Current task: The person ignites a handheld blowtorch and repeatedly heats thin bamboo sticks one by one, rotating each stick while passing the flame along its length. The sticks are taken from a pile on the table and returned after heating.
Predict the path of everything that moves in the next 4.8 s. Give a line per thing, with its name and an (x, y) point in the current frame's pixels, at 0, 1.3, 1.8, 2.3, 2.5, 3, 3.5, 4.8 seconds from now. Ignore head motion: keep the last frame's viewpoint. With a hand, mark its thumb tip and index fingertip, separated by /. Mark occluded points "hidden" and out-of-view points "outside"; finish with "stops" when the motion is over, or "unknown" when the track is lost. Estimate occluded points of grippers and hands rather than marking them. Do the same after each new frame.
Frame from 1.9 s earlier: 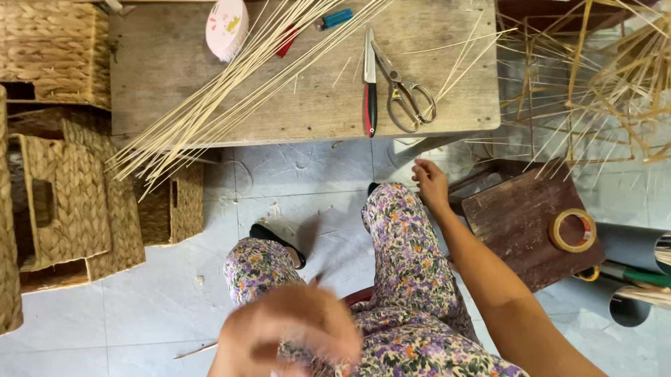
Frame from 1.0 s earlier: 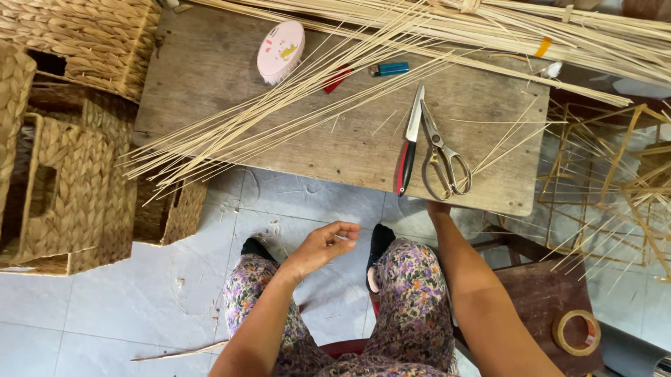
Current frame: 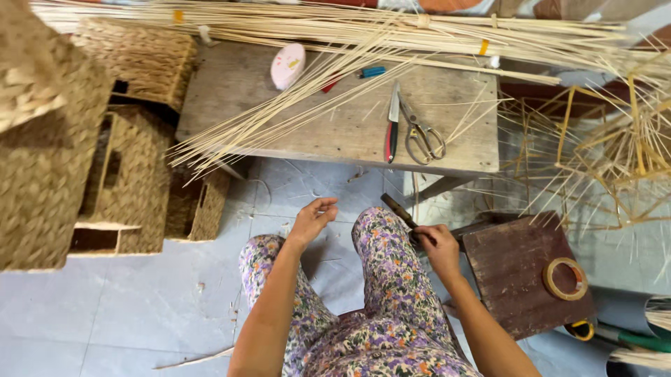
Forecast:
blowtorch with green gas canister: (412, 226) (362, 226) (362, 225) (368, 231) (365, 240) (364, 249) (357, 248) (350, 245)
left hand: (335, 211)/(335, 200) (376, 251)/(361, 233) (364, 266)/(356, 240) (372, 263)/(365, 232) (371, 267)/(359, 235) (377, 266)/(353, 226) (373, 256)/(346, 225) (363, 251)/(342, 220)
right hand: (421, 234)/(418, 227) (374, 254)/(379, 232) (376, 250)/(386, 233) (382, 257)/(389, 245) (378, 270)/(388, 258) (375, 283)/(393, 278) (357, 285)/(372, 270) (353, 277)/(373, 267)

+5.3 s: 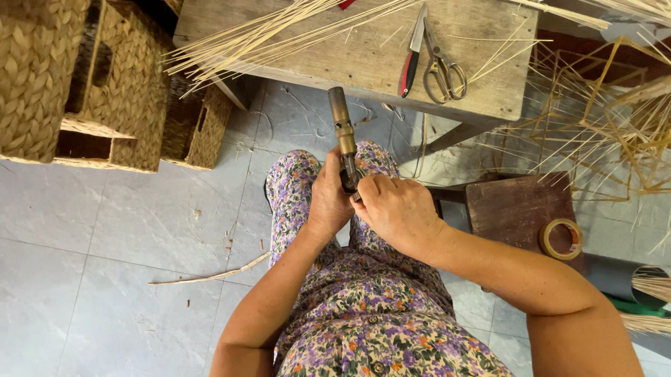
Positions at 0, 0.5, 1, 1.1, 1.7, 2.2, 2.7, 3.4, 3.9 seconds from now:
blowtorch with green gas canister: (350, 170) (351, 174) (347, 183) (348, 185) (352, 190) stops
blue lighter: outside outside outside outside outside (359, 112) (347, 111) stops
left hand: (363, 179)/(345, 145) (366, 183)/(347, 149) (370, 190)/(345, 160) (371, 194)/(349, 164) (372, 196)/(354, 168) (374, 202)/(357, 175) stops
right hand: (354, 202)/(371, 188) (351, 215)/(375, 192) outside outside outside (364, 99)/(349, 122) (354, 89)/(333, 122) (355, 99)/(340, 111) (350, 99)/(348, 111)

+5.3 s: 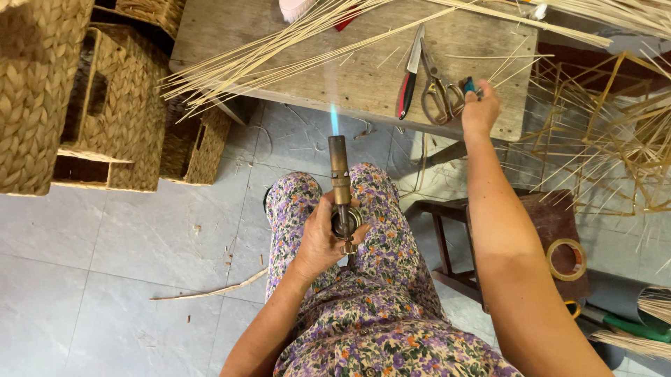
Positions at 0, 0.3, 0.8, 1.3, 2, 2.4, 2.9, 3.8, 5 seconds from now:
blowtorch with green gas canister: (344, 216) (346, 210) (347, 204) stops
left hand: (368, 229)/(345, 194) (369, 223)/(345, 188) (365, 218)/(343, 175) (362, 214)/(343, 174) (366, 212)/(343, 175) (365, 215)/(343, 174) stops
right hand: (472, 81)/(483, 68) (409, 173)/(410, 165) (348, 238)/(363, 222) (344, 236)/(355, 222) (344, 237)/(341, 225) (339, 237)/(346, 222) (339, 236)/(349, 219) (383, 221)/(387, 196) (353, 237)/(349, 229)

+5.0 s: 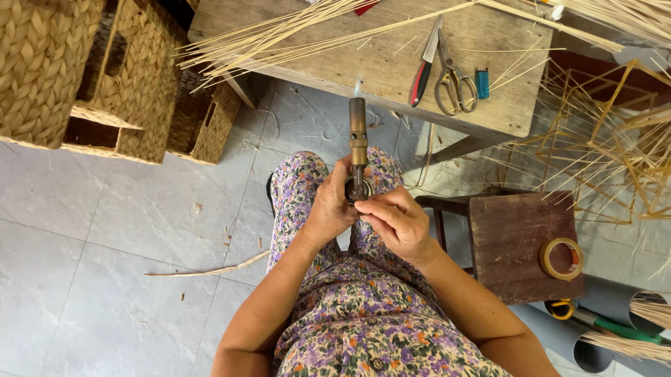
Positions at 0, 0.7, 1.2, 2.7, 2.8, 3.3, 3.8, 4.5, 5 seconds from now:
blowtorch with green gas canister: (359, 182) (359, 182) (359, 187) (402, 183) (404, 184) (404, 187) (401, 189) (420, 191) (446, 222)
small bunch of thin bamboo sticks: hidden hidden hidden (351, 43) (351, 43) (356, 43) (356, 39) (358, 36) (359, 104)
left hand: (373, 198)/(356, 155) (372, 198)/(357, 156) (383, 200)/(358, 157) (309, 60)/(309, 48) (313, 63)/(310, 43) (310, 51)/(306, 45) (318, 53)/(315, 51) (313, 67)/(312, 64) (305, 173)/(307, 166)
right hand: (362, 215)/(361, 204) (363, 216)/(361, 204) (375, 204)/(385, 168) (388, 209)/(402, 167) (390, 210)/(406, 167) (389, 210)/(404, 169) (386, 213)/(401, 171) (403, 215)/(418, 171) (436, 253)/(446, 200)

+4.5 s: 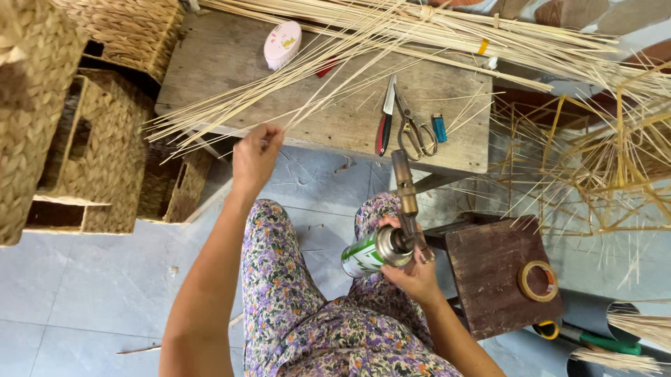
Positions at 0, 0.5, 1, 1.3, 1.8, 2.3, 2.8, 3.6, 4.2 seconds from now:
blowtorch with green gas canister: (394, 242) (422, 272) (404, 302) (397, 309) (437, 275) (449, 270) (407, 298) (466, 265) (391, 307)
small bunch of thin bamboo sticks: (320, 103) (328, 165) (335, 192) (340, 203) (342, 213) (330, 216) (334, 203) (336, 207) (330, 195)
left hand: (281, 132)/(279, 129) (282, 235)/(283, 227) (281, 258)/(282, 249) (283, 264)/(284, 256) (280, 274)/(279, 266) (270, 278)/(270, 268) (275, 267)/(276, 257) (274, 272)/(274, 264) (286, 254)/(284, 251)
right hand: (382, 267)/(390, 223) (418, 304)/(420, 250) (404, 336)/(396, 283) (399, 343)/(391, 294) (432, 311)/(434, 252) (441, 303)/(445, 250) (411, 337)/(400, 284) (456, 297)/(461, 243) (405, 346)/(388, 294)

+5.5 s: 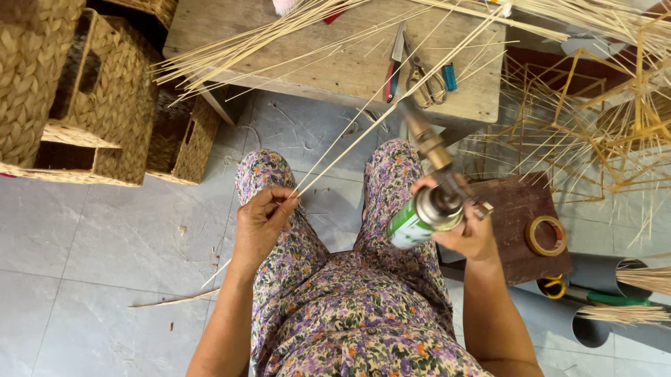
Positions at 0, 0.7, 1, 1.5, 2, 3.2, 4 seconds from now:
blowtorch with green gas canister: (437, 199) (420, 220) (445, 203) (478, 184) (487, 176) (416, 216) (428, 201)
small bunch of thin bamboo sticks: (351, 139) (340, 133) (341, 136) (341, 141) (357, 152) (337, 111) (226, 96)
left hand: (295, 200)/(295, 195) (288, 201)/(288, 195) (286, 205)/(286, 199) (284, 208)/(285, 203) (294, 212)/(295, 208) (298, 183)/(305, 169) (251, 164)/(267, 156)
right hand: (436, 236)/(433, 179) (423, 255)/(414, 204) (442, 239)/(438, 184) (468, 214)/(473, 162) (475, 207)/(485, 155) (421, 253)/(407, 199) (424, 234)/(422, 184)

